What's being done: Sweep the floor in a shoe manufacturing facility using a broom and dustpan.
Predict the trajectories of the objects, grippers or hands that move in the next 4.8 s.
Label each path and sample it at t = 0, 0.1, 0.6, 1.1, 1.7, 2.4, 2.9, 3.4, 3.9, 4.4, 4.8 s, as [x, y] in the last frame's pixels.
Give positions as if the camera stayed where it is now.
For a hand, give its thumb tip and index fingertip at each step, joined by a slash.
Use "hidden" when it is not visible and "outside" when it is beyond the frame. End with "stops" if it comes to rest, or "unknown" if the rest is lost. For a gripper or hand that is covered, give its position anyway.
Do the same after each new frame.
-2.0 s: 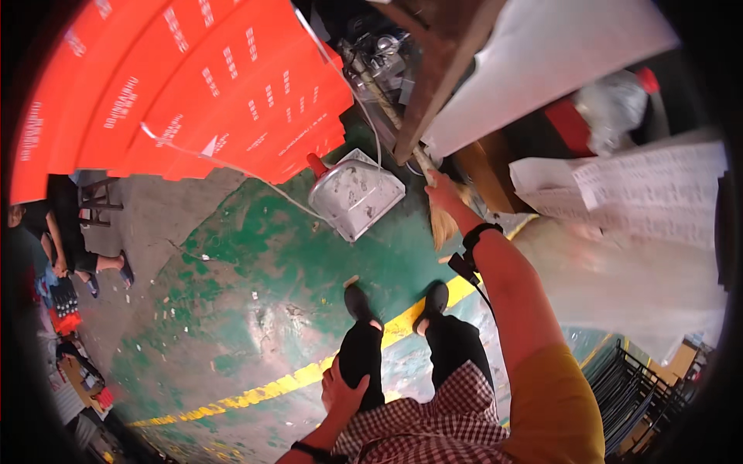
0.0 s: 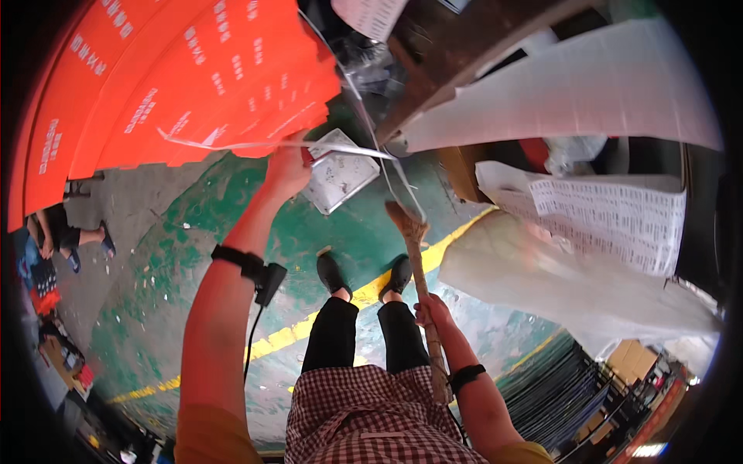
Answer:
straw broom with wooden handle: [419, 278] [435, 297] [429, 343] [368, 333] [318, 422] outside outside outside outside outside outside
long-handled metal dustpan: [337, 172] [349, 173] [308, 236] [278, 407] [413, 448] [434, 433] [414, 460] outside outside outside outside
left hand: [312, 156]/[312, 131] [317, 178]/[324, 154] [271, 308]/[264, 310] [303, 449]/[310, 449] outside [446, 460]/[444, 456] outside outside outside outside outside
right hand: [427, 297]/[424, 298] [437, 320]/[435, 318] [441, 383]/[436, 381] [451, 366]/[448, 351] [352, 424]/[344, 415] outside outside outside outside outside outside

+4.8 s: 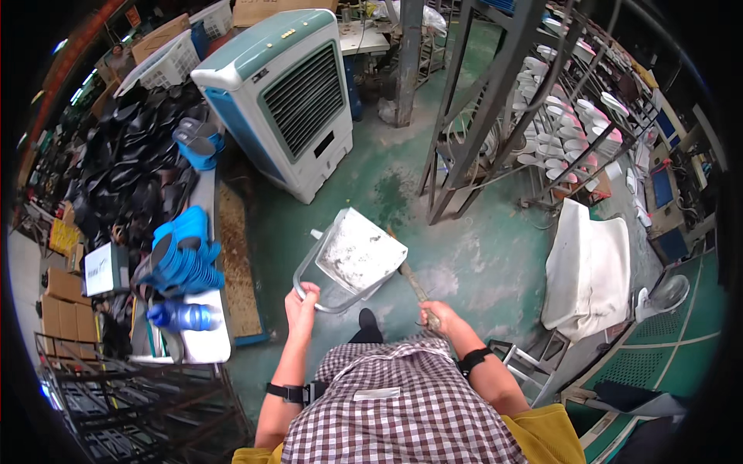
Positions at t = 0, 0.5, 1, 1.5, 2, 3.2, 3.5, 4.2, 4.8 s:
straw broom with wooden handle: [412, 281] [402, 163] [417, 114] [460, 97] [488, 74] [486, 33] [479, 24] [445, 4] outside
long-handled metal dustpan: [356, 254] [368, 97] [415, 43] [469, 49] [482, 38] [456, 6] [434, 2] outside outside
left hand: [316, 291]/[317, 291] [353, 116]/[353, 117] [403, 47]/[402, 50] [449, 42]/[449, 43] [468, 34]/[468, 35] [449, 5]/[449, 6] [434, 2]/[434, 3] outside outside
right hand: [419, 304]/[422, 307] [399, 166]/[401, 169] [415, 109]/[415, 109] [451, 96]/[450, 96] [483, 79]/[482, 79] [489, 35]/[490, 34] [484, 24]/[484, 26] [443, 4]/[444, 6] outside

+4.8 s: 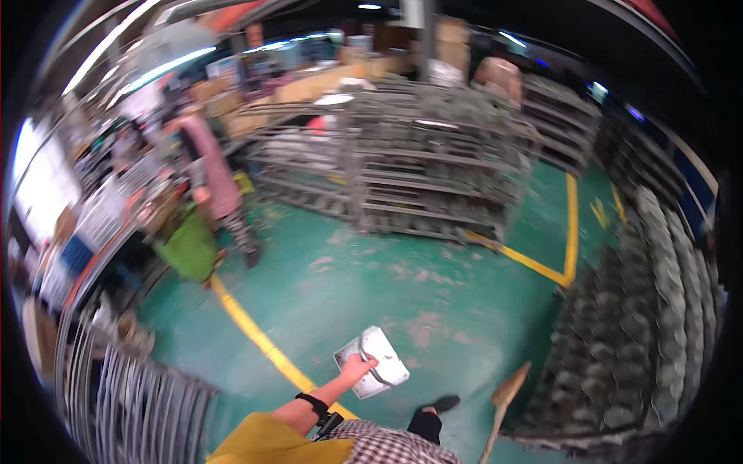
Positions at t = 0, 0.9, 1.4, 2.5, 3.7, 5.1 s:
straw broom with wooden handle: [496, 427] [564, 245] [547, 217] [587, 208] [623, 219] [641, 228]
long-handled metal dustpan: [373, 362] [548, 203] [554, 175] [569, 165] [606, 180] [622, 182]
left hand: [370, 360]/[368, 362] [530, 198]/[530, 200] [539, 166]/[538, 167] [558, 144]/[556, 146] [597, 157]/[596, 159] [614, 160]/[613, 162]
right hand: [477, 442]/[477, 447] [559, 265]/[558, 270] [550, 224]/[550, 233] [593, 215]/[592, 218] [622, 218]/[623, 223] [640, 219]/[640, 224]

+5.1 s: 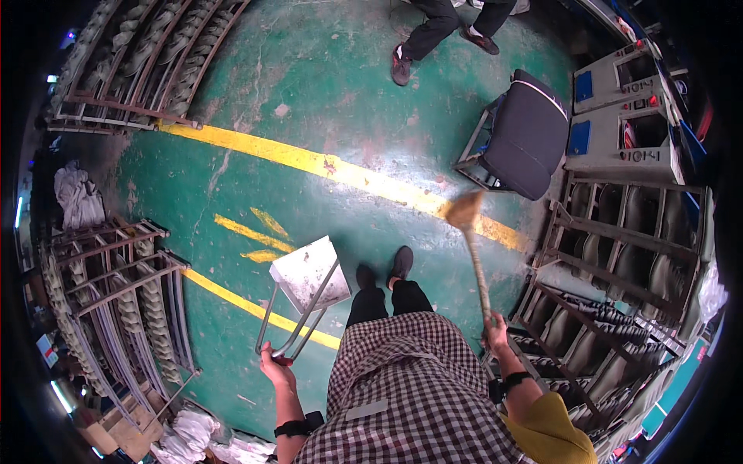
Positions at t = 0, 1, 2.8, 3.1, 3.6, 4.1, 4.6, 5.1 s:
straw broom with wooden handle: [476, 264] [413, 158] [351, 7] [357, 76] outside outside [350, 24] [377, 3]
long-handled metal dustpan: [310, 278] [266, 173] [242, 69] [219, 86] [227, 82] [261, 52] [250, 39] [237, 64]
left hand: [264, 347]/[271, 345] [221, 228]/[225, 225] [166, 108]/[171, 109] [157, 123]/[161, 123] [164, 116]/[167, 119] [179, 79]/[180, 83] [177, 65]/[179, 66] [171, 89]/[174, 90]
right hand: [485, 317]/[488, 312] [435, 220]/[440, 216] [347, 22]/[341, 25] [347, 97]/[353, 101] outside outside/[351, 1] [339, 41]/[346, 47] [376, 18]/[383, 23]

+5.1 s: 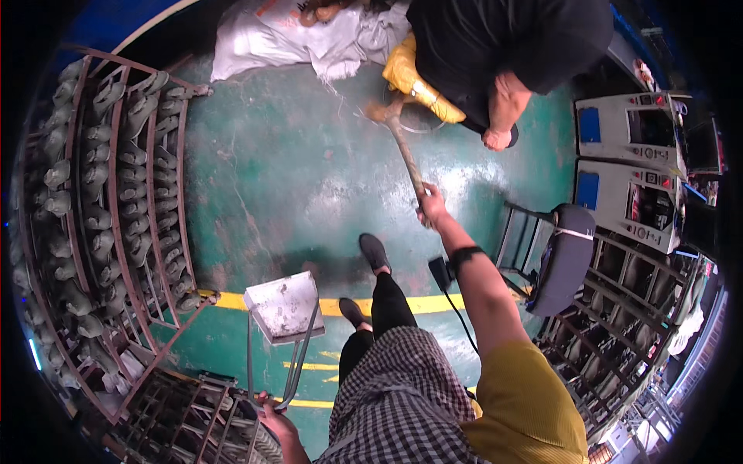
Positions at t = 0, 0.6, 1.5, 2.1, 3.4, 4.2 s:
straw broom with wooden handle: [404, 151] [471, 304] [492, 364] [552, 311] [585, 225] [553, 99]
long-handled metal dustpan: [284, 310] [310, 295] [391, 236] [414, 224] stops
metal stool with dark padded seat: [555, 259] [555, 259] [555, 259] [555, 258] [536, 228] [531, 220]
left hand: [270, 400]/[266, 392] [288, 396]/[283, 386] [375, 283]/[371, 281] [548, 248]/[533, 250] [538, 265]/[523, 243] [551, 266]/[525, 264]
right hand: [418, 190]/[422, 185] [464, 344]/[469, 336] [477, 409]/[479, 404] [538, 347]/[537, 343] [590, 278]/[588, 275] [569, 129]/[565, 125]

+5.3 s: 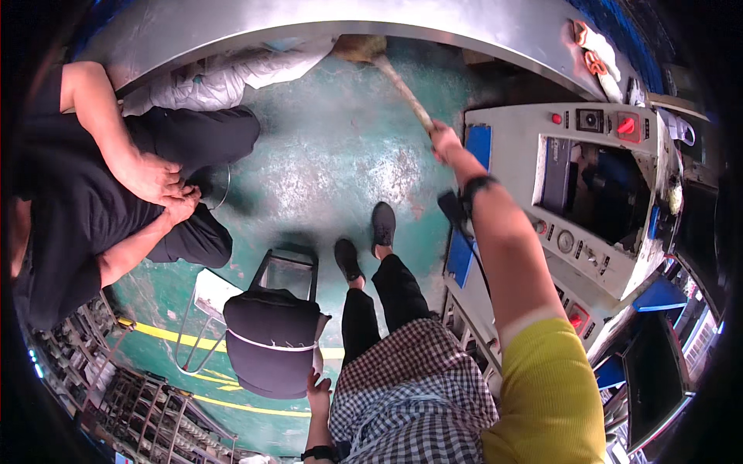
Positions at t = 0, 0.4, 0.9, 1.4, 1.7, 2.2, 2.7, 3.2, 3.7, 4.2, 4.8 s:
straw broom with wooden handle: [401, 86] [455, 109] [486, 144] [437, 203] [437, 143] [336, 116] [327, 130] [331, 119] [370, 98] [387, 95] [341, 116]
left hand: [331, 379]/[315, 366] [336, 382]/[320, 367] [329, 389]/[314, 375] [324, 385]/[309, 372] [319, 379]/[306, 366] [337, 383]/[324, 370] [340, 389]/[327, 377] [346, 389]/[333, 377] [351, 391]/[337, 380] [347, 391]/[334, 379] [349, 384]/[335, 373]
right hand: [438, 131]/[438, 128] [463, 158]/[468, 149] [489, 193]/[467, 197] [439, 260]/[440, 247] [449, 208]/[448, 194] [378, 182]/[377, 162] [362, 207]/[367, 188] [378, 190]/[380, 166] [422, 159]/[421, 140] [444, 163]/[442, 146] [401, 186]/[401, 163]

